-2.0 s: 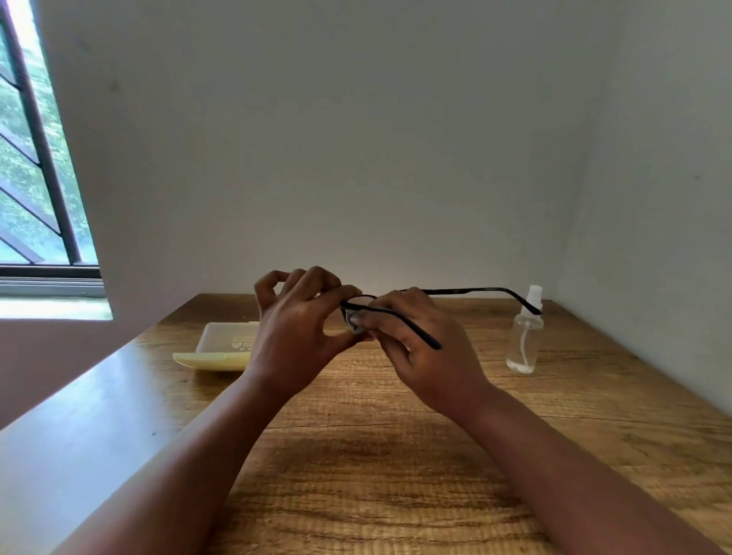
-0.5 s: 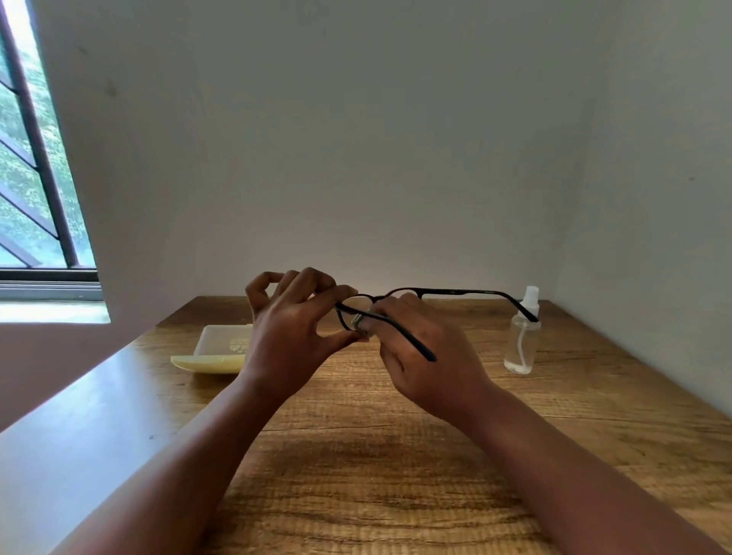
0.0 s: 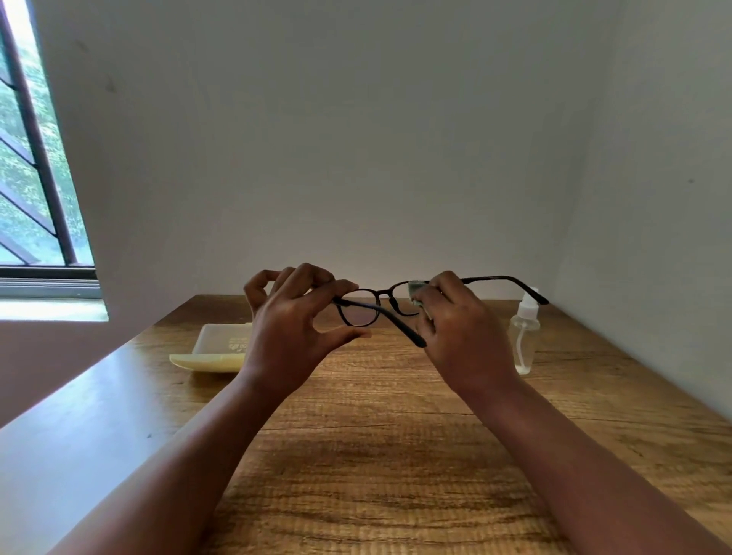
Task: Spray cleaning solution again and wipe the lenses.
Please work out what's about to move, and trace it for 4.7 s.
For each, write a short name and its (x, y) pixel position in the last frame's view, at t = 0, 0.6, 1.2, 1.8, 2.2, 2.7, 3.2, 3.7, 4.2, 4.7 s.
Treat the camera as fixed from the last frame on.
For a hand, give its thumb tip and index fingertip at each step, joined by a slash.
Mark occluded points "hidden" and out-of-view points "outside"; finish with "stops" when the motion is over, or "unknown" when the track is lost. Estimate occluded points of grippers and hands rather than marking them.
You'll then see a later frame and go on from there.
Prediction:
black-framed eyeglasses: (384, 294) (384, 296) (388, 302) (390, 314) (391, 317) (390, 315) (392, 314) (389, 312) (384, 304) (385, 302)
grey-green cleaning cloth: (416, 292) (411, 314) (412, 309) (372, 326) (376, 334) (381, 325) (384, 320) (371, 331) (364, 323) (370, 313)
left hand: (372, 325)/(354, 285) (371, 328)/(354, 287) (375, 337)/(358, 292) (378, 334)/(364, 297) (381, 338)/(366, 302) (378, 336)/(362, 297) (383, 337)/(366, 300) (380, 334)/(364, 303) (371, 323)/(356, 293) (373, 331)/(357, 291)
right hand: (427, 318)/(417, 300) (413, 318)/(404, 313) (413, 310)/(404, 303) (379, 325)/(366, 309) (376, 333)/(365, 318) (387, 330)/(373, 316) (386, 321)/(375, 307) (372, 328)/(361, 314) (376, 331)/(364, 324) (392, 322)/(379, 314)

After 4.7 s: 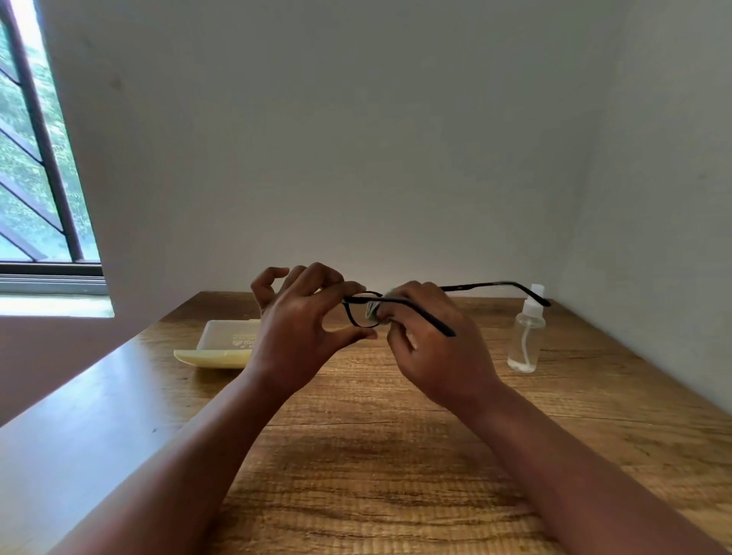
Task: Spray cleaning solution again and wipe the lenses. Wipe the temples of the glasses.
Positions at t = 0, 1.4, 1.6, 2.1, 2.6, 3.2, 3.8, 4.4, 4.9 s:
grey-green cleaning cloth: (374, 310) (413, 303) (420, 305) (362, 319) (371, 333) (374, 328) (373, 313) (376, 320) (356, 319)
left hand: (377, 328)/(360, 287) (377, 326)/(362, 283) (376, 324)/(359, 281) (370, 321)/(356, 286) (376, 328)/(364, 295) (377, 327)/(363, 290) (374, 330)/(361, 291) (370, 322)/(352, 284) (363, 314)/(350, 304)
right hand: (396, 319)/(383, 311) (414, 311)/(405, 297) (424, 315)/(416, 304) (379, 331)/(362, 317) (374, 331)/(358, 311) (385, 328)/(365, 309) (388, 327)/(366, 307) (390, 321)/(372, 308) (362, 330)/(361, 293)

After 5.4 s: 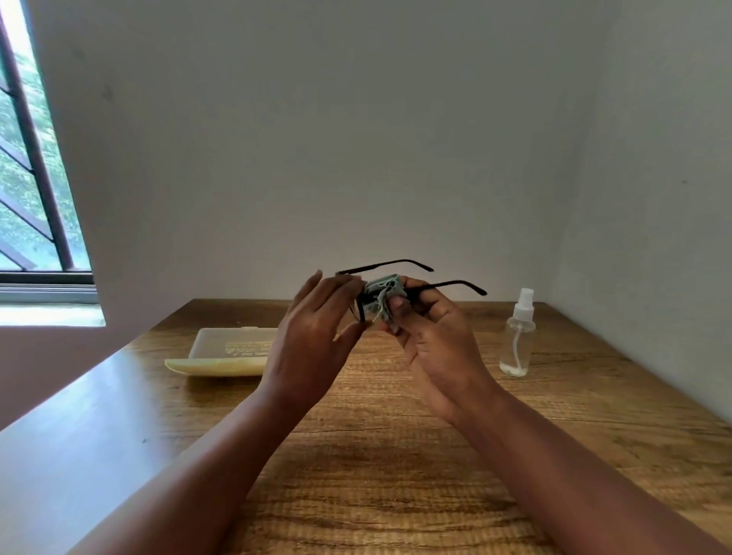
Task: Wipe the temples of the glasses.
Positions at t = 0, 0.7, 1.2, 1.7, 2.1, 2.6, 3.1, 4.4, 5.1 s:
black-framed eyeglasses: (368, 295) (363, 291) (361, 289) (359, 306) (366, 297) (365, 307) (370, 306) (356, 301) (362, 317)
grey-green cleaning cloth: (384, 298) (454, 272) (472, 282) (371, 291) (409, 281) (372, 291) (402, 296) (452, 267) (380, 305)
left hand: (363, 321)/(357, 281) (359, 320)/(354, 283) (358, 318)/(354, 281) (370, 320)/(359, 284) (376, 323)/(361, 284) (379, 330)/(366, 288) (384, 333)/(368, 289) (366, 327)/(349, 283) (376, 337)/(366, 294)
right hand: (388, 301)/(386, 284) (459, 277)/(478, 263) (478, 283)/(503, 271) (386, 299)/(374, 283) (428, 285)/(413, 262) (384, 299)/(374, 279) (419, 283)/(406, 279) (464, 266)/(472, 251) (391, 327)/(384, 306)

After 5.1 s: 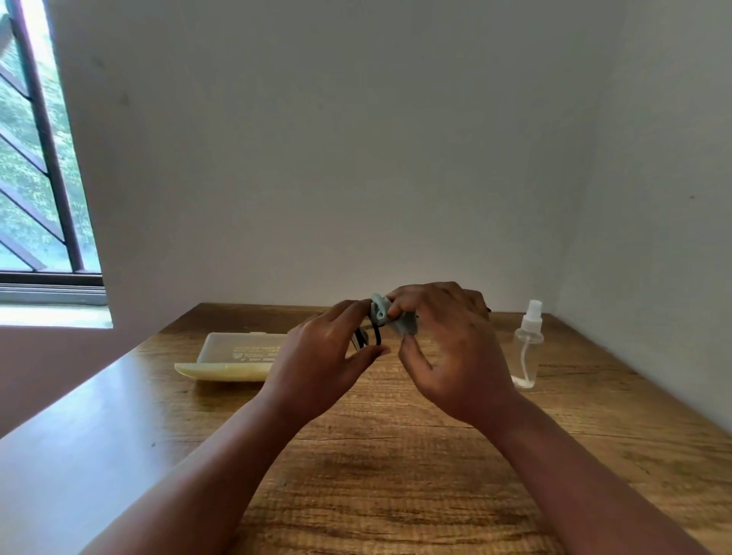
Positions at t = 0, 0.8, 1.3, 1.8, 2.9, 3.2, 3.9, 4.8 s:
black-framed eyeglasses: (372, 325) (381, 316) (379, 322) (374, 317) (378, 316) (364, 306) (361, 303) (341, 312)
grey-green cleaning cloth: (391, 314) (424, 302) (401, 311) (429, 294) (410, 301) (463, 282) (468, 280) (417, 342)
left hand: (386, 345)/(376, 303) (394, 343)/(380, 296) (393, 346)/(384, 297) (384, 341)/(370, 296) (389, 342)/(377, 297) (375, 332)/(358, 287) (375, 328)/(356, 281) (333, 291)/(320, 275)
right hand: (401, 336)/(394, 315) (449, 301)/(441, 308) (407, 314)/(403, 306) (446, 295)/(442, 295) (435, 300)/(421, 299) (477, 282)/(476, 285) (472, 285)/(477, 278) (419, 332)/(422, 329)

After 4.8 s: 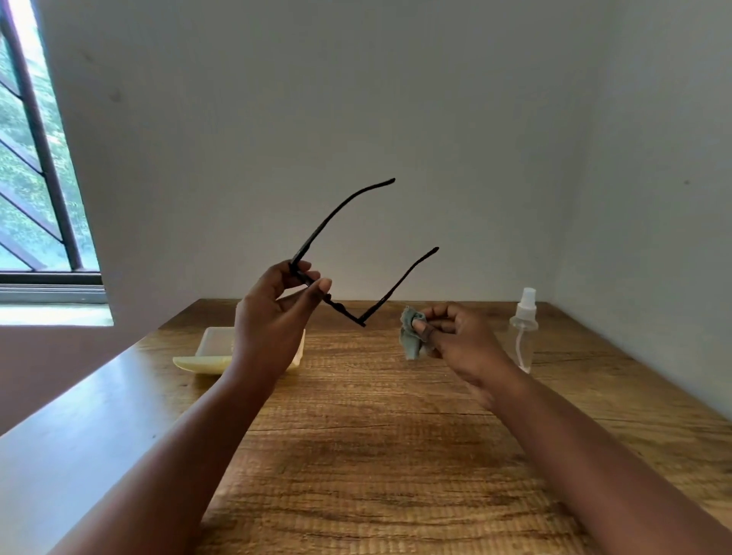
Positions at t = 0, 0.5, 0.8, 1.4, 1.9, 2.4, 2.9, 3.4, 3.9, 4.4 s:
black-framed eyeglasses: (335, 303) (348, 305) (350, 304) (348, 299) (347, 301) (358, 292) (367, 299) (374, 310) (371, 316) (370, 307)
grey-green cleaning cloth: (412, 332) (395, 324) (413, 300) (411, 300) (401, 313) (414, 296) (382, 311) (420, 290) (410, 301) (376, 327)
left hand: (327, 283)/(314, 267) (321, 286)/(325, 275) (317, 279)/(327, 272) (316, 277)/(323, 270) (308, 272)/(319, 272) (324, 276)/(309, 245) (368, 324)/(365, 281) (384, 322)/(377, 291) (372, 326)/(370, 285) (351, 336)/(365, 294)
right hand: (414, 322)/(417, 319) (399, 330)/(413, 310) (418, 303)/(432, 277) (419, 312)/(434, 272) (409, 325)/(418, 268) (421, 305)/(435, 252) (383, 316)/(419, 271) (425, 294)/(467, 257) (413, 302)/(446, 269) (373, 336)/(415, 279)

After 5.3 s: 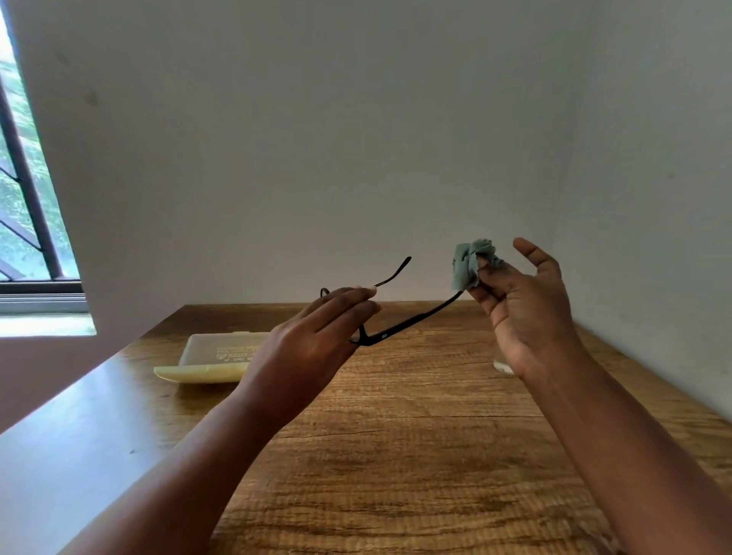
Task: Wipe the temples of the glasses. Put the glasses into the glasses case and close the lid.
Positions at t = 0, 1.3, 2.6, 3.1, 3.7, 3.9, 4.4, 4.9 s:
black-framed eyeglasses: (366, 327) (362, 323) (353, 314) (361, 322) (337, 307) (316, 301) (335, 320) (359, 334)
grey-green cleaning cloth: (472, 262) (430, 294) (377, 317) (458, 282) (492, 272) (450, 318) (456, 366) hidden
left hand: (358, 338)/(371, 304) (351, 337)/(365, 302) (352, 330)/(358, 295) (362, 333)/(373, 300) (341, 321)/(342, 277) (332, 306)/(314, 262) (336, 310)/(319, 267) (372, 342)/(346, 281)
right hand: (474, 267)/(509, 238) (424, 298)/(464, 266) (374, 317)/(415, 276) (455, 285)/(490, 256) (486, 266)/(516, 248) (449, 318)/(445, 311) (434, 301)/(431, 294) (368, 326)/(357, 320)

